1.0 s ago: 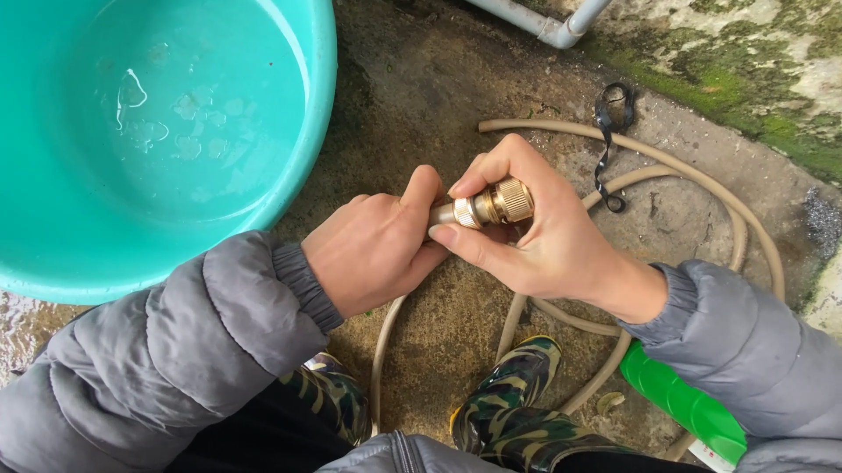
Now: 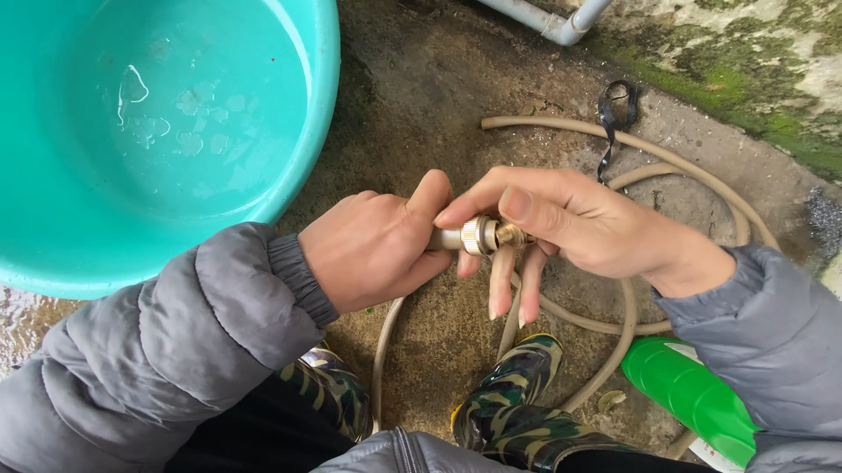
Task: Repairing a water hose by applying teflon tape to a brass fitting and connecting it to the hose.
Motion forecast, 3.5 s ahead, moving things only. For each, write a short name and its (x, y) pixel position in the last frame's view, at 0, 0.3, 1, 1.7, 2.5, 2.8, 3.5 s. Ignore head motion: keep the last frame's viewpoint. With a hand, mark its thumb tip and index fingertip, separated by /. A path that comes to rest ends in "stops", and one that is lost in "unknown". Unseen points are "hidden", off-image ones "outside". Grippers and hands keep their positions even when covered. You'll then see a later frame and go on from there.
brass hose fitting: (492, 235) (478, 209) (502, 234) (506, 237) (492, 246) (493, 253) (576, 292)
beige rubber hose: (445, 239) (441, 213) (446, 230) (443, 233) (443, 243) (446, 243) (509, 291)
left hand: (450, 247)/(432, 212) (449, 233)/(424, 197) (449, 244)/(429, 210) (449, 242)/(425, 214) (436, 244)/(423, 214) (445, 246)/(428, 220) (517, 312)/(511, 321)
right hand: (508, 199)/(441, 223) (488, 176)/(446, 187) (501, 179)/(456, 231) (509, 148)/(461, 253) (511, 160)/(443, 241) (491, 172)/(462, 233) (551, 204)/(516, 280)

